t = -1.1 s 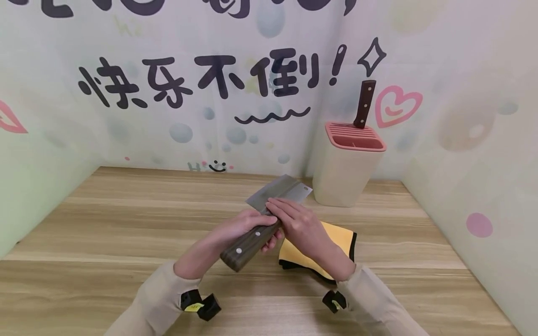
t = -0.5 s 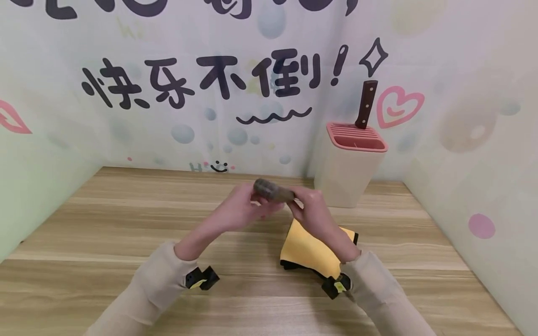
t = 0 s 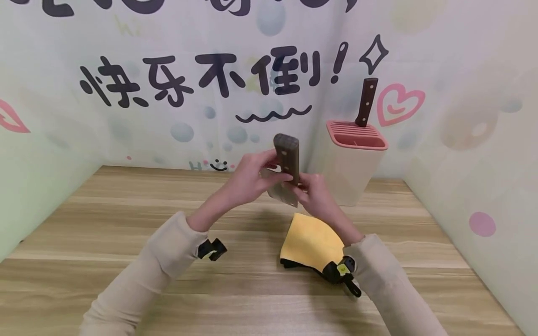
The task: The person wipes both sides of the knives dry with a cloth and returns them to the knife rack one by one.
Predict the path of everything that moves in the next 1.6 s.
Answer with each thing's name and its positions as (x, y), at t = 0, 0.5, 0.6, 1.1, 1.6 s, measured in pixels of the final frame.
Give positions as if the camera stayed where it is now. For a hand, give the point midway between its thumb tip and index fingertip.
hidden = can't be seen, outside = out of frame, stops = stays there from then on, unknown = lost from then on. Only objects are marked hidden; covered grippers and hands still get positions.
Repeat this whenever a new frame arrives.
cleaver with dark wooden handle: (286, 177) (288, 164) (289, 161) (297, 140) (317, 101)
left hand: (290, 170) (300, 145) (302, 140) (310, 117) (333, 75)
right hand: (283, 182) (285, 168) (286, 165) (312, 156) (383, 139)

